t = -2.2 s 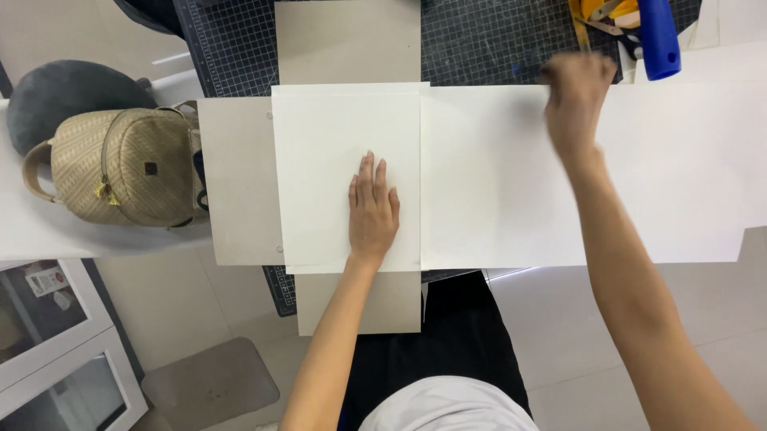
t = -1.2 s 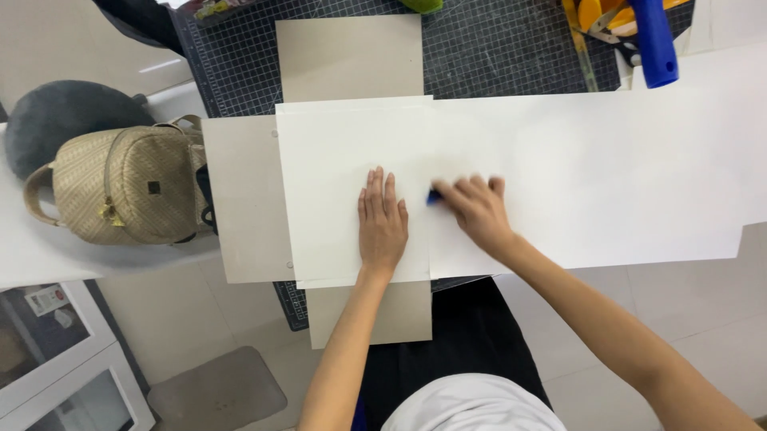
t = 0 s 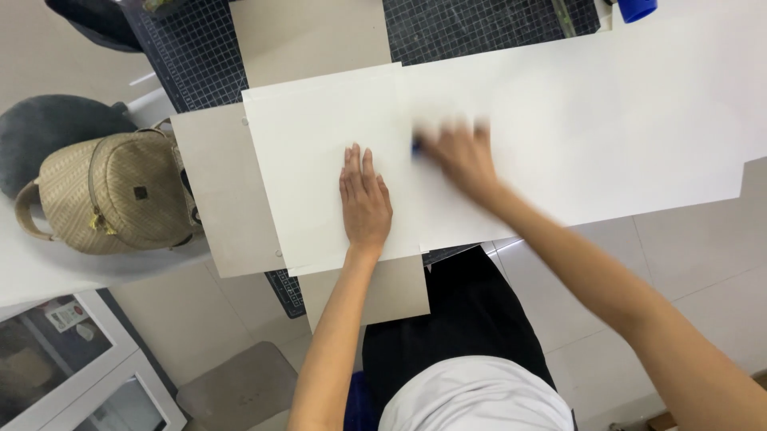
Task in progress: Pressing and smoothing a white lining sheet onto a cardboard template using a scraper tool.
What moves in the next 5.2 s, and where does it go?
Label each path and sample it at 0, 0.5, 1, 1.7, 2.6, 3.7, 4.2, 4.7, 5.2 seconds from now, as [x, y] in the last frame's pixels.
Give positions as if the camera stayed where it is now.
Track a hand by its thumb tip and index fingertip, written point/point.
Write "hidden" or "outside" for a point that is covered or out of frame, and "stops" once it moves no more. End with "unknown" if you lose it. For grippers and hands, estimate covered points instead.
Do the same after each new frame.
blue and black scraper: [418, 145] [451, 142] [471, 21] [424, 62] [512, 206] [425, 230] [429, 235] [435, 241] [423, 230]
left hand: [377, 179]/[367, 151] [376, 178]/[367, 153] [374, 175]/[365, 148] [359, 148]/[348, 118] [358, 143]/[350, 114] [359, 145]/[349, 115] [359, 145]/[350, 115] [360, 143]/[350, 113] [355, 140]/[348, 113]
right hand: [436, 148]/[420, 136] [469, 142]/[455, 125] [468, 20]/outside [425, 81]/[428, 55] [502, 211]/[533, 195] [423, 239]/[436, 217] [424, 244]/[439, 221] [431, 243]/[423, 237] [432, 222]/[412, 223]

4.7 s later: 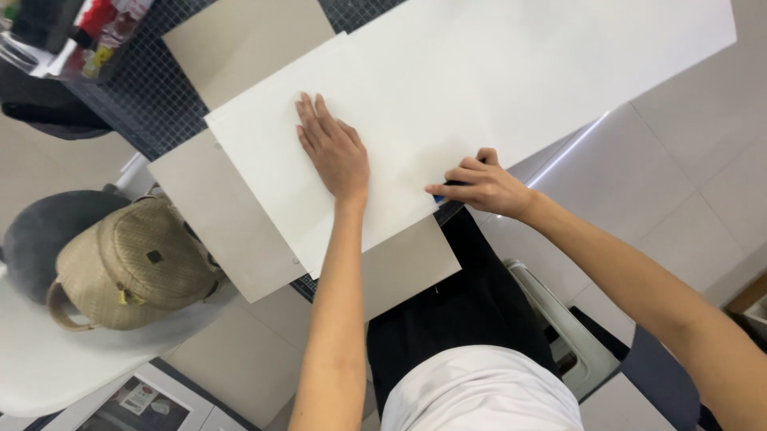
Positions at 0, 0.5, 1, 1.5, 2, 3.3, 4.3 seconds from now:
blue and black scraper: [446, 192] [430, 183] [431, 185] [395, 129] [427, 173] [407, 126] [428, 86]
right hand: [442, 195]/[432, 192] [435, 173]/[416, 179] [434, 173]/[419, 181] [399, 128]/[387, 124] [433, 175]/[417, 170] [417, 120]/[404, 126] [440, 86]/[426, 78]

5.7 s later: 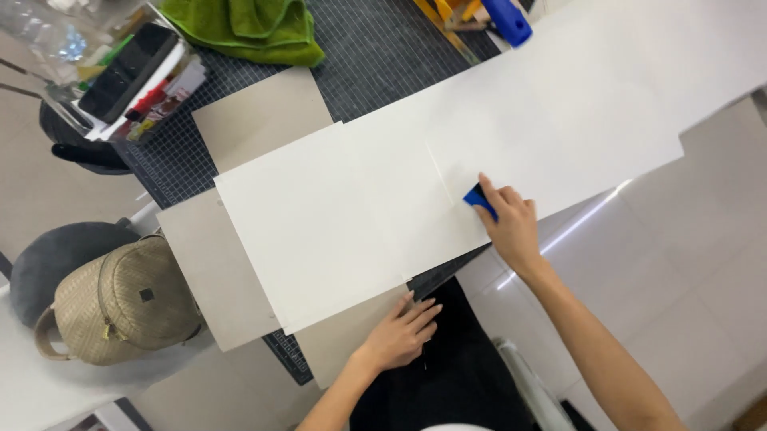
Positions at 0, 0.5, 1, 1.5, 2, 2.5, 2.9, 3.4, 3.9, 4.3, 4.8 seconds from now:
blue and black scraper: [478, 199] [428, 121] [396, 59] [379, 86] [342, 102] [335, 102] [420, 166] [474, 234] [435, 247] [423, 254] [403, 227]
cardboard template with white lining sheet: [410, 188] [400, 170] stops
left hand: [421, 341]/[434, 326] [420, 168]/[398, 141] [418, 170]/[398, 141] [418, 167]/[397, 136] [418, 167]/[398, 136] [418, 166]/[399, 135] [365, 179]/[362, 154] [356, 236]/[331, 217] stops
right hand: [479, 207]/[481, 178] [421, 129]/[433, 97] [399, 71]/[392, 28] [388, 89]/[363, 75] [351, 107]/[324, 92] [345, 106]/[318, 92] [447, 168]/[425, 165] [479, 245]/[458, 245] [439, 258]/[420, 257] [427, 264]/[406, 263] [401, 239]/[414, 211]

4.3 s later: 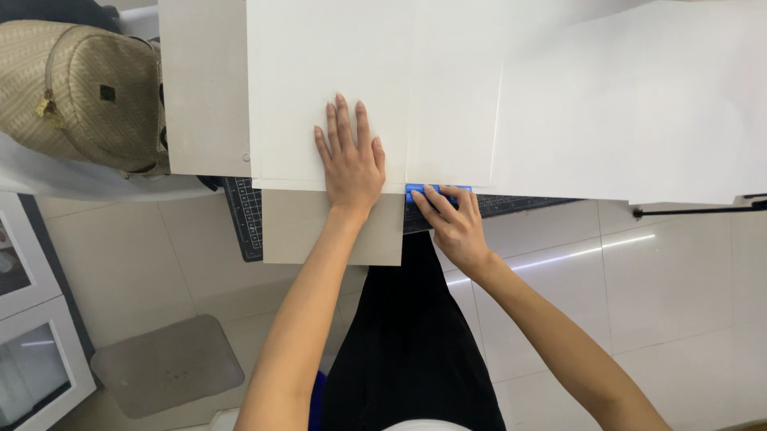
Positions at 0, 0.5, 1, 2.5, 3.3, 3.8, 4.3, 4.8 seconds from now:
blue and black scraper: [435, 194] [429, 155] [492, 164] [427, 40] [422, 130] [422, 173] [416, 178] [430, 145]
right hand: [434, 206]/[414, 195] [422, 167]/[449, 144] [486, 171]/[514, 155] [426, 50]/[419, 19] [440, 135]/[419, 119] [426, 177]/[412, 163] [418, 181]/[403, 171] [434, 148]/[421, 133]

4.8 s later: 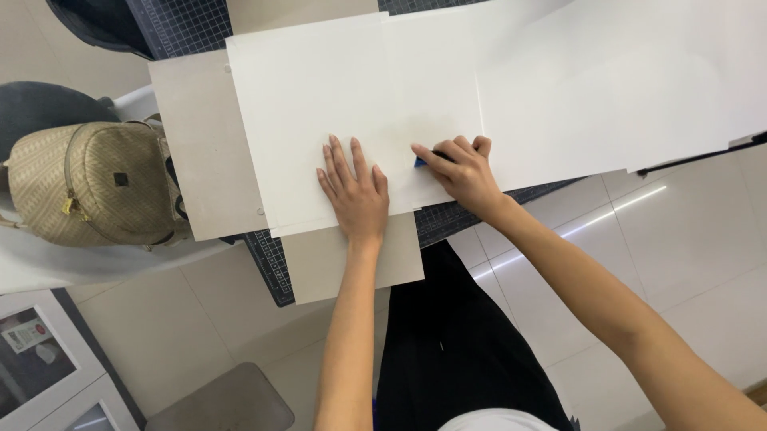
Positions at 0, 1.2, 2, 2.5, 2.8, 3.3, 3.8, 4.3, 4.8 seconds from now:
blue and black scraper: [425, 159] [394, 18] [465, 207] outside [416, 115] [418, 155] [425, 174] [418, 189] [399, 39]
right hand: [430, 161]/[415, 151] [394, 31]/outside [466, 214]/[449, 202] outside [421, 124]/[405, 110] [429, 155]/[410, 152] [433, 170]/[413, 172] [422, 191]/[407, 188] [402, 51]/[394, 20]

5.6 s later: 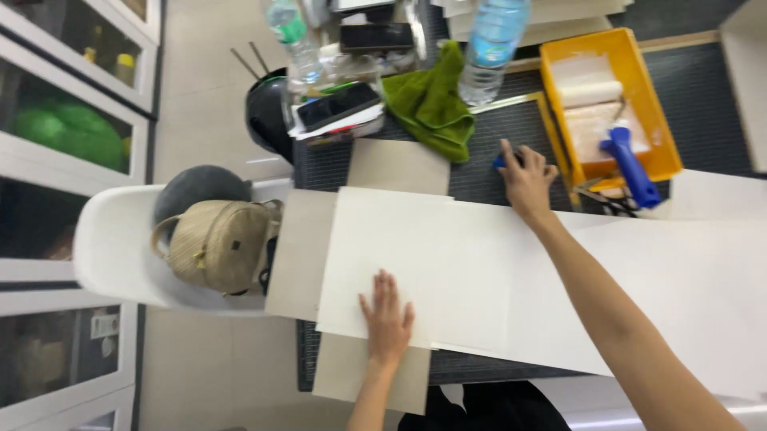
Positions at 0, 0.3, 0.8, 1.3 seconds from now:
blue and black scraper: [506, 160] [523, 173] stops
cardboard template with white lining sheet: [478, 275] [478, 275] [478, 275] [505, 341]
left hand: [410, 303]/[392, 276] [419, 355]/[405, 317] [378, 402]/[401, 370] outside
right hand: [501, 169]/[503, 143] [523, 245]/[523, 225] [550, 387]/[557, 332] [663, 416]/[636, 406]

